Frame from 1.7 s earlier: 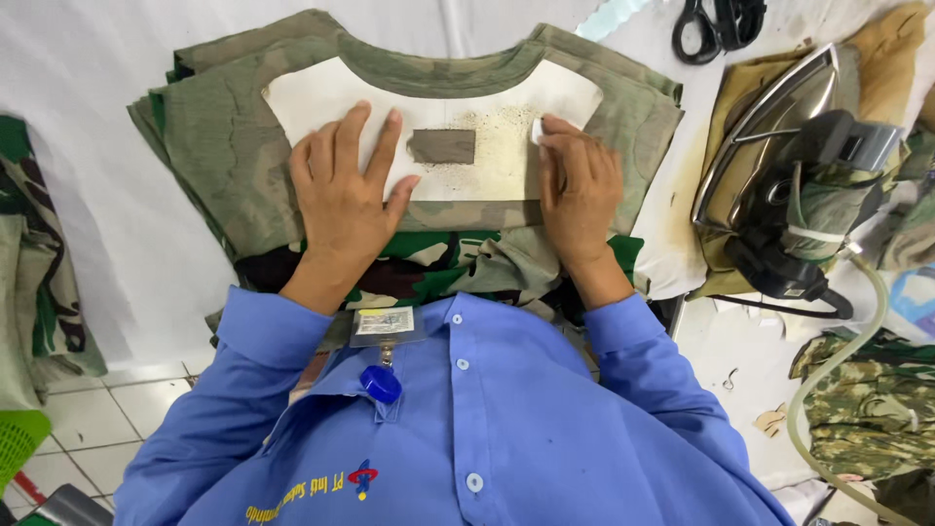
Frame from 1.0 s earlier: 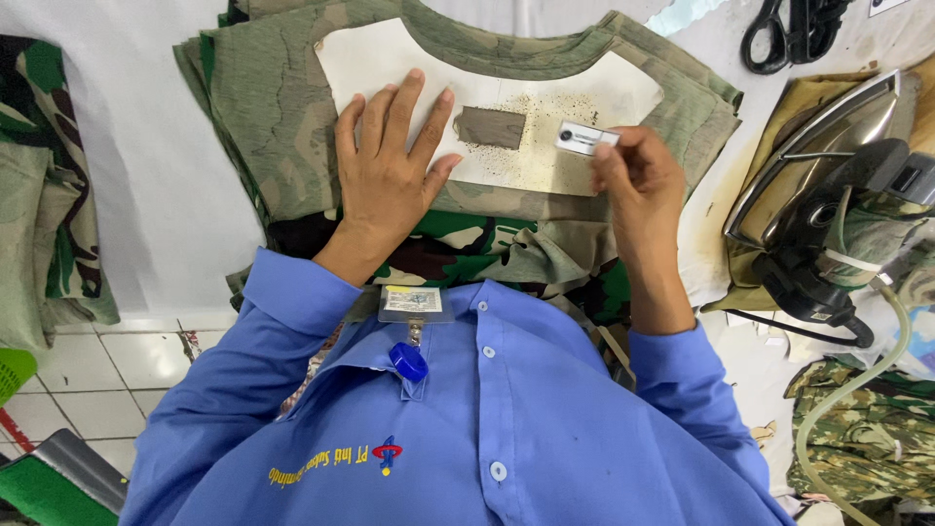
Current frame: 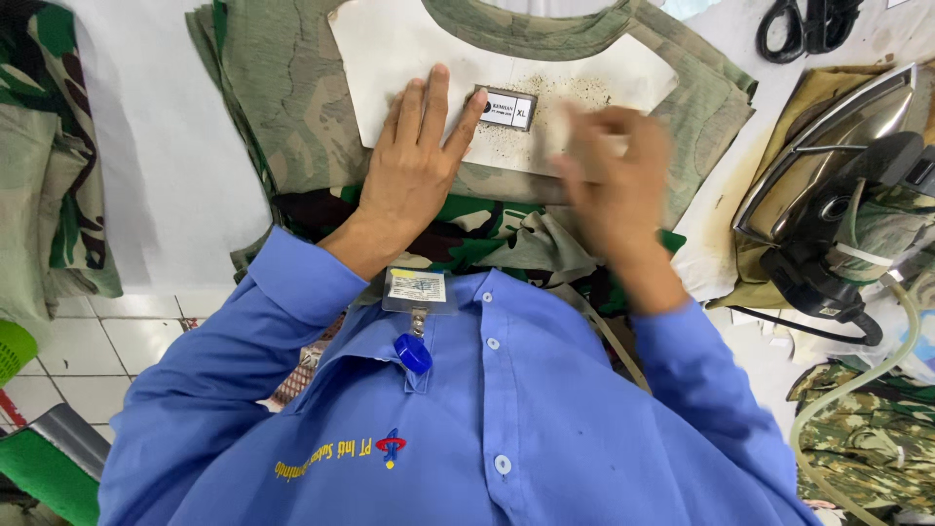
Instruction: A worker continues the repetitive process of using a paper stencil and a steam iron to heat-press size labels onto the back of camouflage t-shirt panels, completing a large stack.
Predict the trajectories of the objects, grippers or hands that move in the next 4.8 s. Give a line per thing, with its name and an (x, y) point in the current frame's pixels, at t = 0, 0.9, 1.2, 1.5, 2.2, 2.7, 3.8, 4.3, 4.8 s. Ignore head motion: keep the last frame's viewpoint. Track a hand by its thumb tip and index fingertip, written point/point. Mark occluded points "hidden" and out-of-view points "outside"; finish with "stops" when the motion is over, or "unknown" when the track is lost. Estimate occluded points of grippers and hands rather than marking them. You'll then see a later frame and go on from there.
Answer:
white paper stencil: (497, 96) (497, 96) (497, 96) (497, 96) hidden hidden hidden hidden outside
steam iron: (840, 190) (639, 169) (603, 155) (625, 179) (842, 188) stops
camouflage t-shirt panel: hidden hidden hidden hidden (461, 247) (526, 192) (456, 115) (438, 83) (483, 153)
left hand: (451, 134)/(483, 99) (445, 134)/(479, 102) (451, 138)/(457, 88) (384, 61)/(314, 2) unknown
right hand: (584, 152)/(611, 125) (601, 212)/(616, 133) (553, 202)/(569, 135) (608, 210)/(611, 149) (580, 234)/(592, 211) (694, 150)/(725, 107) (641, 95)/(656, 51) (437, 2)/(417, 19) (693, 109)/(655, 74)

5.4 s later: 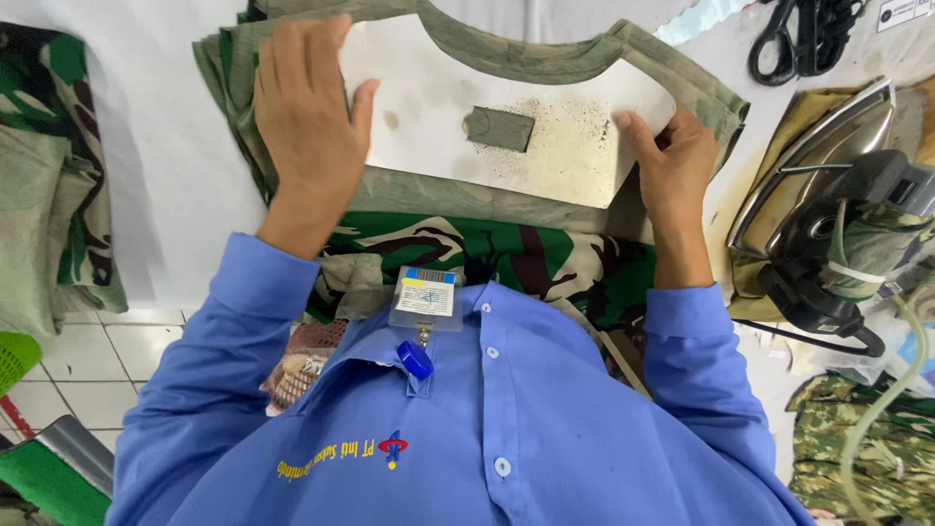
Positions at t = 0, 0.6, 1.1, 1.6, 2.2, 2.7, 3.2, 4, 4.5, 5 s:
steam iron: (833, 205) (833, 205) (833, 205) (833, 205) (833, 205) (833, 205) (833, 205) (827, 209) (618, 185) (592, 188)
white size label: hidden hidden hidden hidden (639, 115) (587, 138) (498, 131) (499, 135) (488, 133) (497, 135)
left hand: (378, 87)/(351, 44) (478, 156)/(467, 102) (484, 155)/(468, 95) (479, 164)/(458, 100) (482, 166)/(469, 93) (484, 158)/(470, 99) (465, 157)/(478, 120) (409, 177)/(477, 130) (409, 173)/(478, 130) (419, 133)/(394, 82)
right hand: (620, 118)/(629, 131) (617, 116)/(627, 133) (634, 95)/(639, 98) outside (653, 142)/(666, 140) (609, 144)/(609, 145) (529, 147)/(510, 132) (885, 203)/(919, 177) (583, 235)/(606, 162) (562, 230)/(583, 177)

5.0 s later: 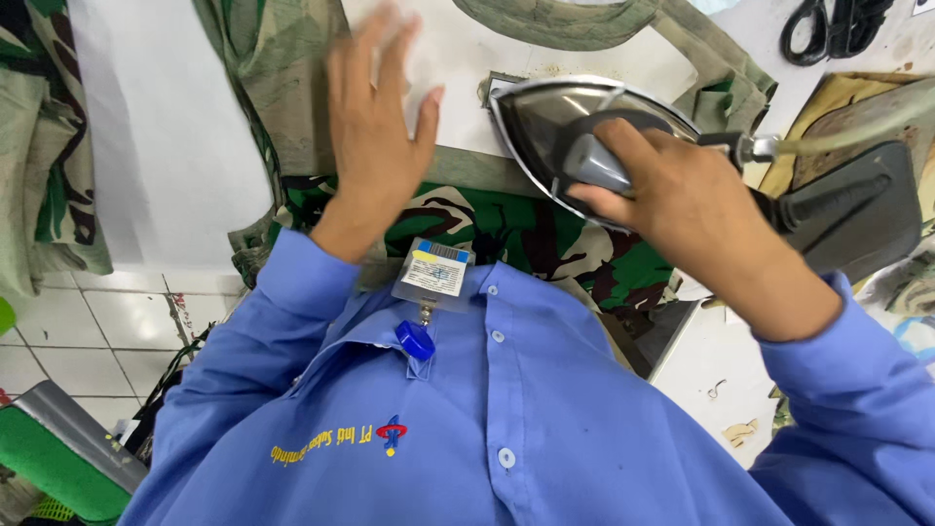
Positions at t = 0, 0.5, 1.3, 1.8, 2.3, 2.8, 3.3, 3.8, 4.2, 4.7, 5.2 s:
white paper stencil: (508, 67) (517, 93) hidden hidden hidden hidden hidden hidden hidden hidden outside
steam iron: (621, 158) (738, 179) (859, 200) stops
camouflage t-shirt panel: hidden hidden (440, 226) (472, 183) (510, 149) (529, 153) (567, 186) (524, 122) (527, 121) (529, 123) (509, 184)
left hand: (436, 88)/(413, 27) (353, 14)/(342, 49) (328, 180)/(312, 167) outside/(289, 8) outside (540, 219)/(559, 215) (552, 283)/(542, 252) (332, 24)/(314, 24) (497, 138)/(485, 43) (495, 179)/(511, 66) outside

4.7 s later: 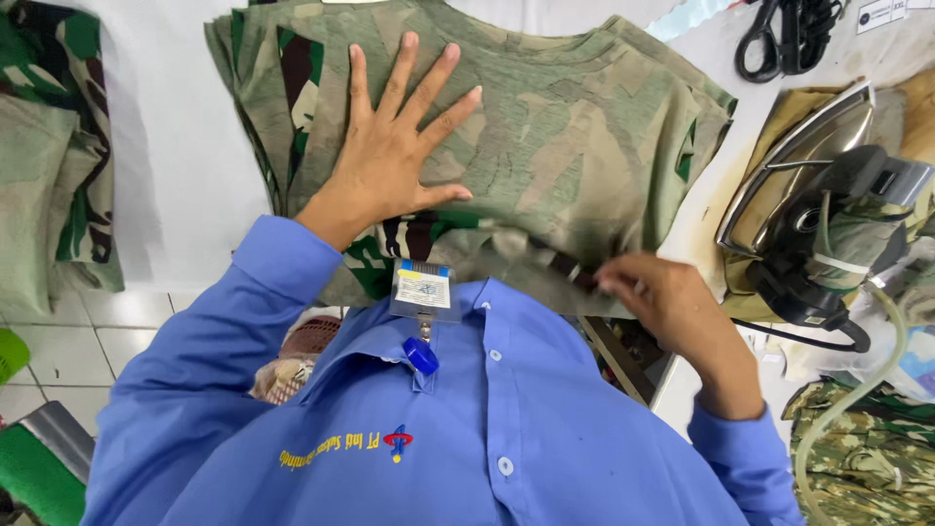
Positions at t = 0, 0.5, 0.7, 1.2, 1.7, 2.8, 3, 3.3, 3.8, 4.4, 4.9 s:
white paper stencil: hidden outside (473, 14) (502, 114) stops
bunch of white size labels: hidden hidden hidden hidden hidden outside outside outside outside outside (463, 93)
camouflage t-shirt panel: (504, 146) (489, 201) stops
left hand: (474, 196)/(481, 95) outside (285, 14)/(269, 7) (381, 66)/(367, 65) (476, 142)/(467, 82) (480, 143)/(463, 83) (478, 144)/(463, 83) (479, 142)/(464, 83) (480, 145)/(464, 83) (477, 145)/(465, 83) (473, 125)/(465, 91)
right hand: (608, 277)/(605, 272) (646, 154)/(672, 124) (688, 141)/(684, 104) (625, 123)/(657, 157) (632, 116)/(672, 96) outside outside outside outside outside (502, 110)/(508, 96)

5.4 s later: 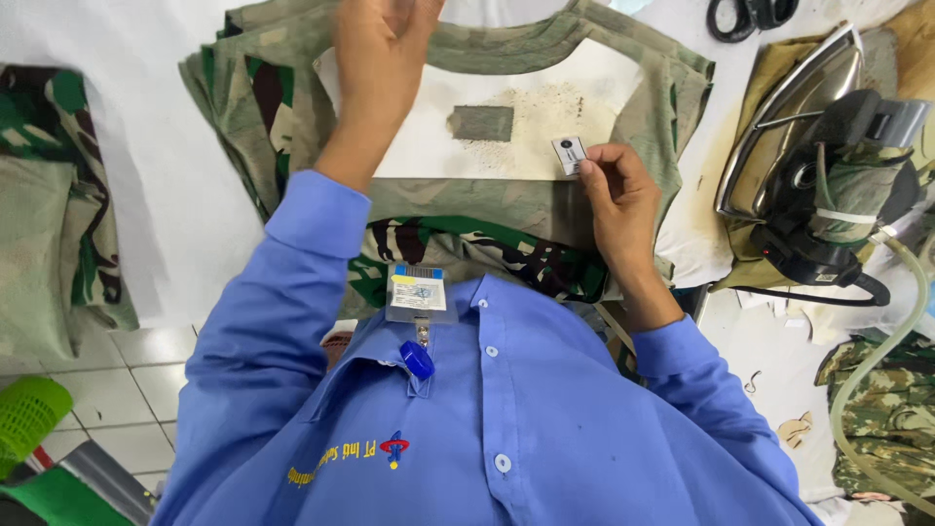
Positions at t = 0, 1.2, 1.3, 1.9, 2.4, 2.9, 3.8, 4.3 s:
steam iron: (815, 161) (815, 161) (815, 161) (815, 161) (799, 156) (585, 165) (746, 163) (814, 162)
white size label: (570, 155) (490, 146) (478, 127) (479, 126) (480, 124) (467, 130) (478, 123) (478, 123)
left hand: (436, 7)/outside (449, 162)/(434, 110) (447, 165)/(432, 112) (425, 164)/(459, 124) (420, 164)/(456, 124) (429, 163)/(454, 125) (291, 80)/(280, 74) (334, 214)/(338, 223)
right hand: (585, 168)/(584, 167) (513, 142)/(509, 131) (493, 133)/(500, 114) (528, 144)/(512, 125) (854, 145)/(865, 174) (560, 206)/(572, 149) unknown

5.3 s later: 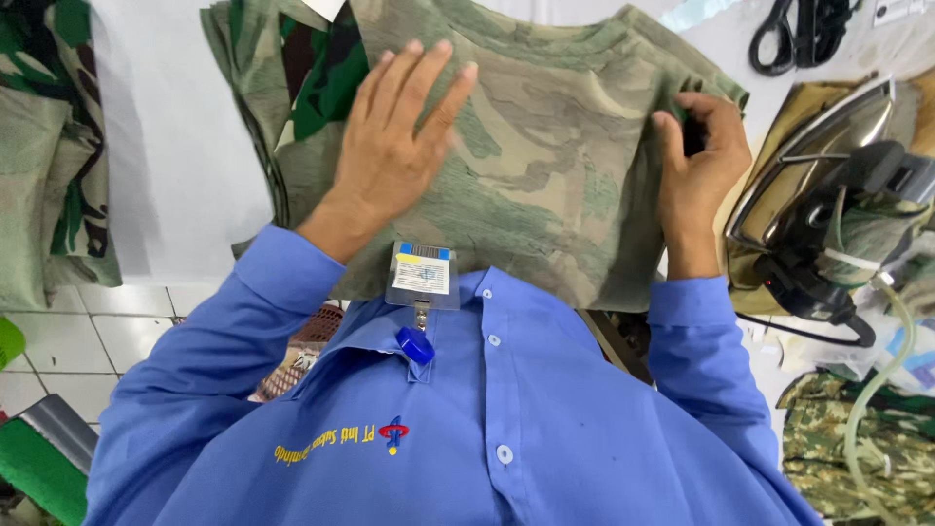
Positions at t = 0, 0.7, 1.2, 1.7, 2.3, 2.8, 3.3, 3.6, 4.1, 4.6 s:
white size label: hidden hidden hidden hidden hidden (603, 63) (601, 130) (592, 131) (509, 121) (512, 124)
camouflage t-shirt panel: (511, 161) (491, 210) stops
right hand: (680, 122)/(680, 116) (643, 103)/(665, 66) (715, 161)/(669, 112) (633, 115)/(655, 148) outside (616, 85)/(611, 85) (614, 142)/(602, 140) (611, 146)/(604, 137) (522, 128)/(539, 102) (908, 210)/(918, 197)

